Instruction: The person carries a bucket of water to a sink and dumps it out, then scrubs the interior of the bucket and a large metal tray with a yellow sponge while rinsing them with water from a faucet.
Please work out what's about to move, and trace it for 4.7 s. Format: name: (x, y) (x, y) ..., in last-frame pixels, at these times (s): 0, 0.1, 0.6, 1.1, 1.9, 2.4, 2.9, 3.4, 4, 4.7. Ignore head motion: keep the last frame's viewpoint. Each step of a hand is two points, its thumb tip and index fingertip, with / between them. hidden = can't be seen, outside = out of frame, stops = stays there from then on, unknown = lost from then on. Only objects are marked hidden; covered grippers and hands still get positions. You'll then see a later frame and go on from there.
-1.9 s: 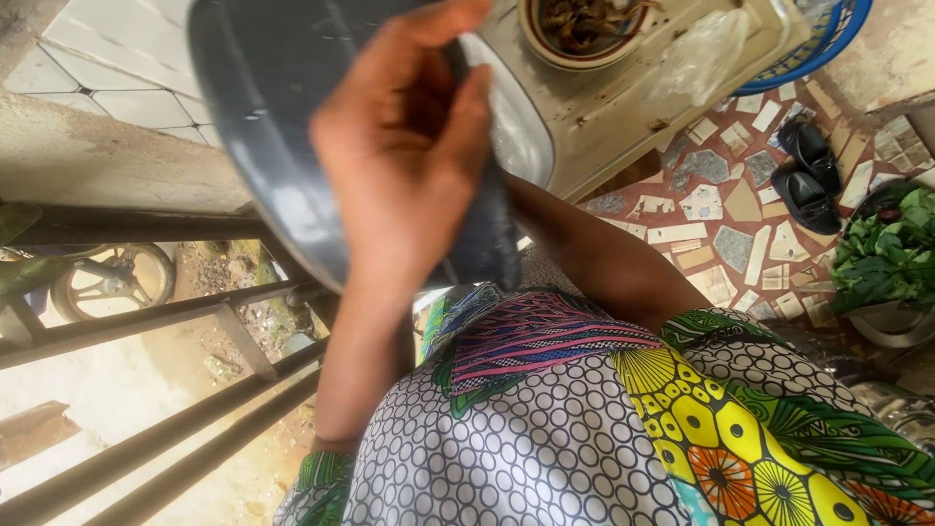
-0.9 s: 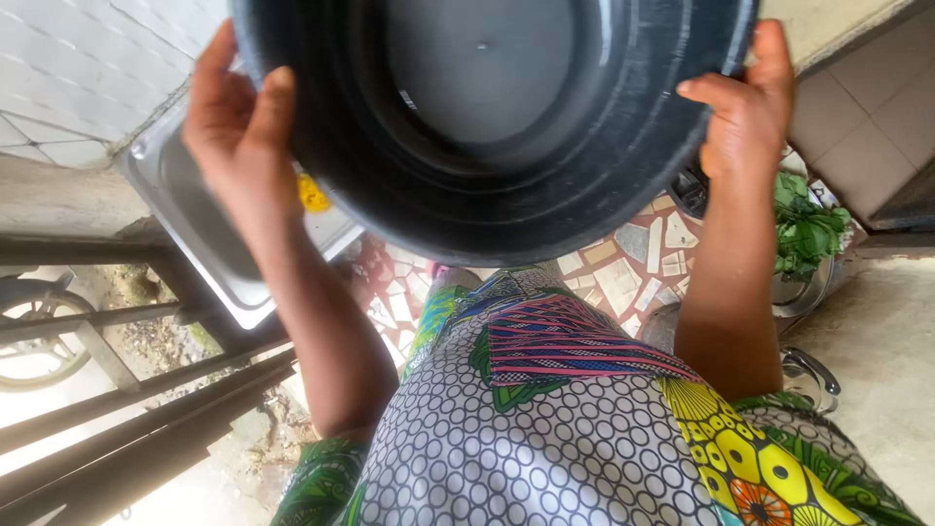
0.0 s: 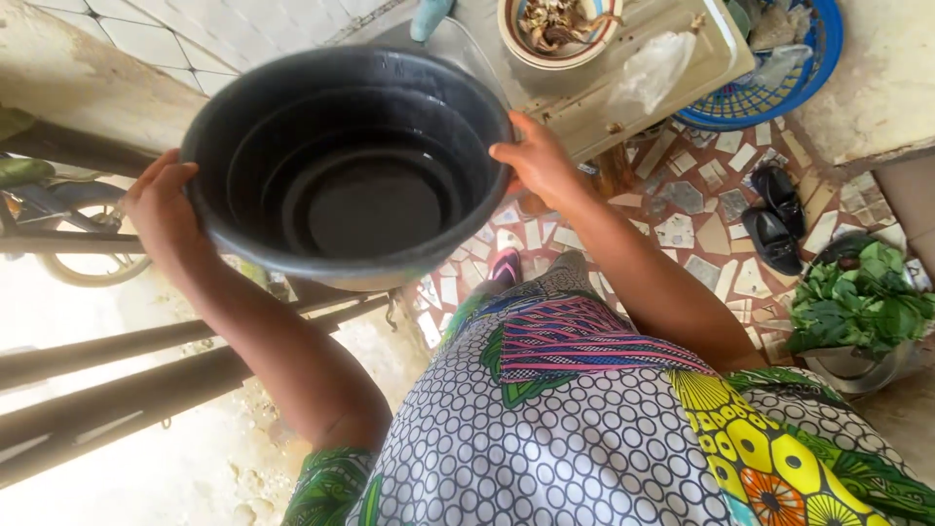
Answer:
black plastic bucket: (351, 168) (351, 165) (380, 124) (385, 132) stops
blue plastic basket with kitchen items: (763, 61) (763, 61) (763, 61) (763, 61) (763, 61) (763, 61) (763, 61) (763, 61) (764, 17) (766, 50)
left hand: (190, 172)/(177, 143) (198, 157)/(194, 138) (250, 115)/(234, 107) (443, 60)/(434, 49) (832, 158)/(825, 157) (845, 75)/(832, 76) (785, 38)/(774, 41) (724, 56)/(717, 66) (683, 87)/(653, 87) (675, 120)/(667, 117)
right hand: (497, 150)/(507, 116) (483, 149)/(498, 117) (486, 131)/(518, 101) (592, 136)/(591, 106) (920, 182)/(899, 166) outside (928, 29)/(924, 22) (869, 25)/(875, 19) (814, 65)/(817, 54) (828, 103)/(826, 88)

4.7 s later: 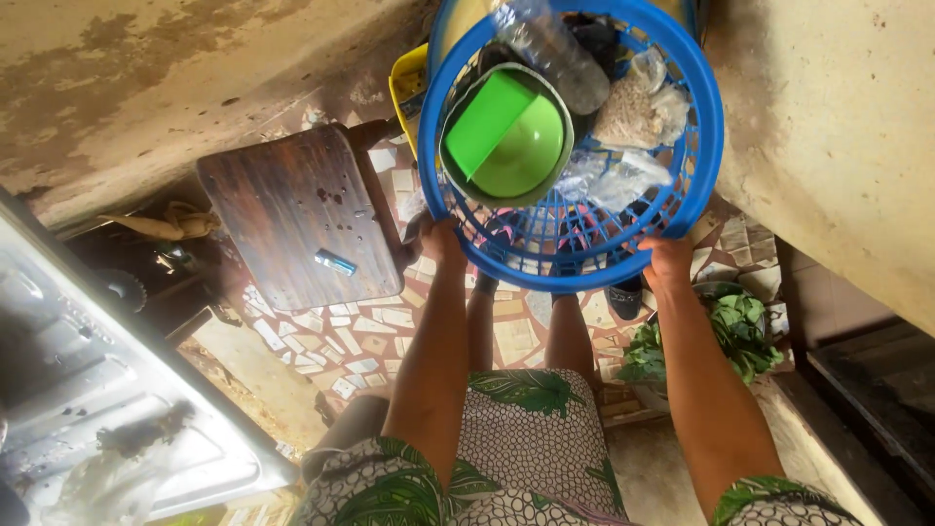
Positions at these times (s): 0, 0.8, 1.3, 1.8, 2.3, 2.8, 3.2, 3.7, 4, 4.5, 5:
blue plastic basket with kitchen items: (570, 139) (349, 199) (285, 212) (296, 215) stops
large floral metal tray: (467, 20) (467, 20) (467, 20) (467, 20) (565, 77) (580, 78) (578, 117) (583, 192) (603, 229) (623, 244) (350, 430)
metal spoon: hidden (673, 86) (673, 86) (673, 86) (673, 86) (704, 109) (749, 142) (795, 180) (900, 203) outside outside
left hand: (447, 220)/(439, 209) (350, 324)/(357, 324) (322, 313)/(308, 347) (483, 216)/(451, 198) (518, 195)/(503, 175) (507, 220)/(479, 214) (502, 265)/(500, 247) (495, 352)/(492, 337) (500, 407)/(494, 373) (465, 522)/(452, 499) outside
right hand: (640, 242)/(653, 207) (468, 191)/(464, 179) (380, 196)/(396, 145) (585, 175)/(595, 167) (623, 164)/(635, 154) (640, 192)/(647, 172) (681, 253)/(687, 220) (861, 247)/(865, 232) outside outside outside

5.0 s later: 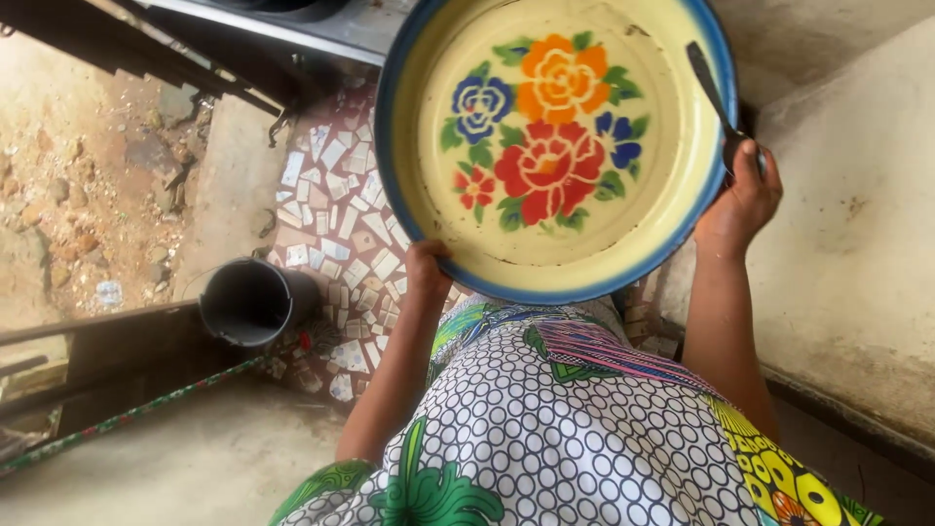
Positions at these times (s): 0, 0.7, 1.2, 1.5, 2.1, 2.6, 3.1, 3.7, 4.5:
large floral metal tray: (555, 129) (291, 171) (176, 172) (190, 172) (207, 168) (189, 154) (179, 155) (156, 163) (158, 171)
metal spoon: (717, 108) (414, 11) (367, 17) (319, 23) (319, 23) (319, 23) (319, 23) (319, 23) hidden
striped bowl with food scraps: outside outside outside outside outside outside outside outside (426, 14)
left hand: (443, 247)/(441, 239) (325, 303)/(313, 284) (230, 300)/(214, 281) (246, 292)/(236, 274) (263, 289)/(249, 277) (248, 277)/(234, 262) (238, 278)/(228, 263) (221, 286)/(205, 270) (218, 294)/(201, 278)
right hand: (753, 144)/(739, 141) (478, 13)/(473, 22) (334, 70)/(343, 29) (337, 47)/(337, 10) (377, 3)/outside outside outside outside (422, 31)/(426, 27)

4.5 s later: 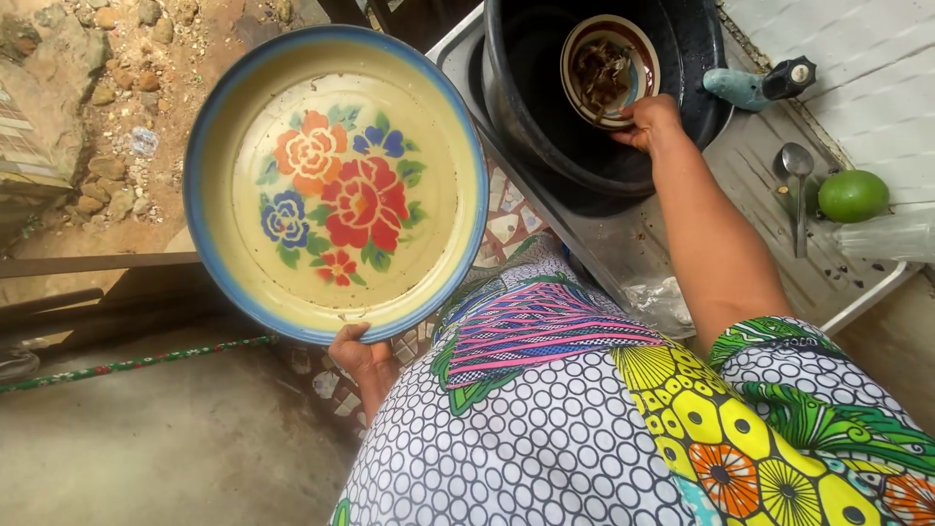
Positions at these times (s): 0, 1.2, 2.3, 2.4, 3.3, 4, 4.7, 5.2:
black plastic bucket: (599, 85) (561, 51) (851, 218) (861, 218) (825, 201) stops
large floral metal tray: (336, 184) (276, 174) (472, 63) (499, 54) (549, 18) outside outside outside
striped bowl with food scraps: (609, 72) (572, 43) (869, 218) (872, 236) (848, 221) stops
left hand: (359, 323)/(338, 294) (330, 309)/(312, 285) (404, 193)/(399, 162) (419, 173)/(413, 154) (451, 93)/(445, 88) (422, 4)/(427, 1) outside outside
right hand: (622, 107)/(623, 100) (660, 131)/(665, 132) (854, 347)/(860, 343) (851, 348)/(846, 348) (838, 263)/(923, 265) (618, 44)/(642, 6) (574, 51)/(587, 18) (639, 51)/(635, 49)

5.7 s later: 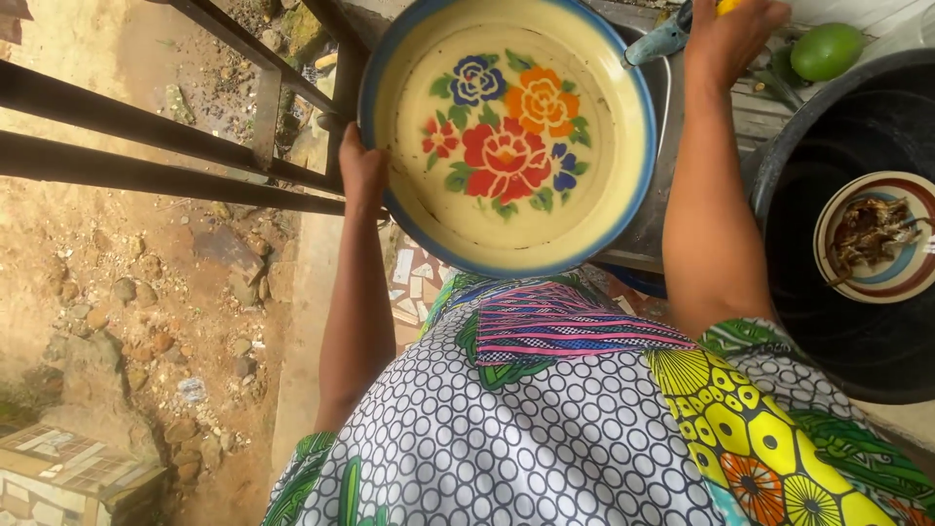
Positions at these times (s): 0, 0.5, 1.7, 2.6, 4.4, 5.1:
large floral metal tray: (507, 129) (531, 133) (535, 138) (535, 138) (535, 138) (551, 137)
yellow sponge: (729, 6) (702, 7) (576, 107) (613, 170) (553, 114) (537, 32)
left hand: (381, 152)/(370, 117) (396, 156)/(383, 116) (519, 153)/(475, 102) (520, 154)/(477, 102) (517, 158)/(476, 107) (405, 149)/(400, 107)
right hand: outside (709, 21)/outside (569, 135)/(580, 99) (594, 180)/(621, 147) (651, 32)/outside (520, 55)/(549, 24)

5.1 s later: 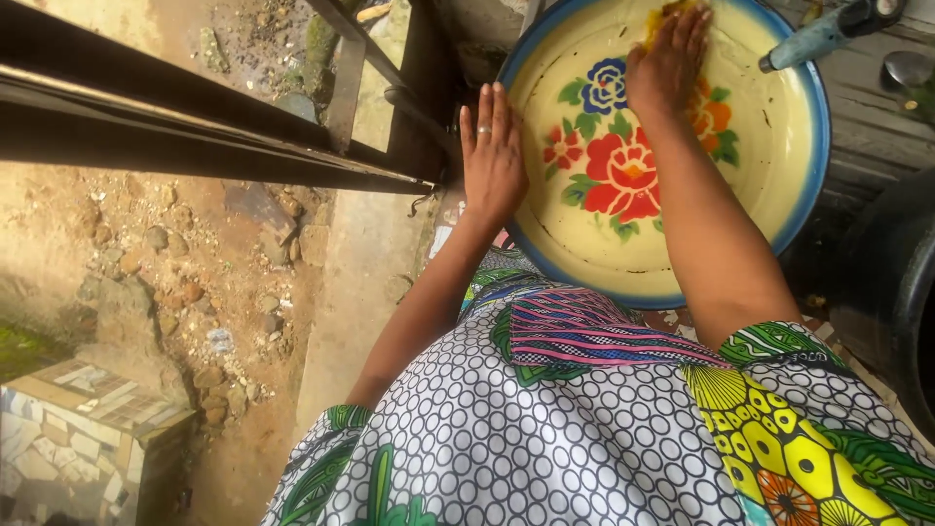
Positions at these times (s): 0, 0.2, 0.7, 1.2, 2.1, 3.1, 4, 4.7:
large floral metal tray: (665, 146) (662, 145) (663, 141) (659, 142) (661, 138) (662, 149) (651, 158) (644, 163)
yellow sponge: (672, 23) (590, 25) (555, 46) (516, 68) hidden (548, 246) (665, 288) (655, 275)
left hand: (508, 151)/(508, 104) (500, 153)/(499, 96) (504, 147)/(496, 98) (501, 144)/(480, 82) (489, 134)/(470, 86) (492, 136)/(484, 95) (490, 134)/(489, 91) (616, 202)/(595, 130)
right hand: (638, 45)/(679, 11) (577, 55)/(597, 14) (523, 173)/(517, 132) (535, 104)/(527, 59) (513, 192)/(497, 158) (558, 250)/(542, 242) (666, 280)/(651, 284) (664, 281)/(660, 285)

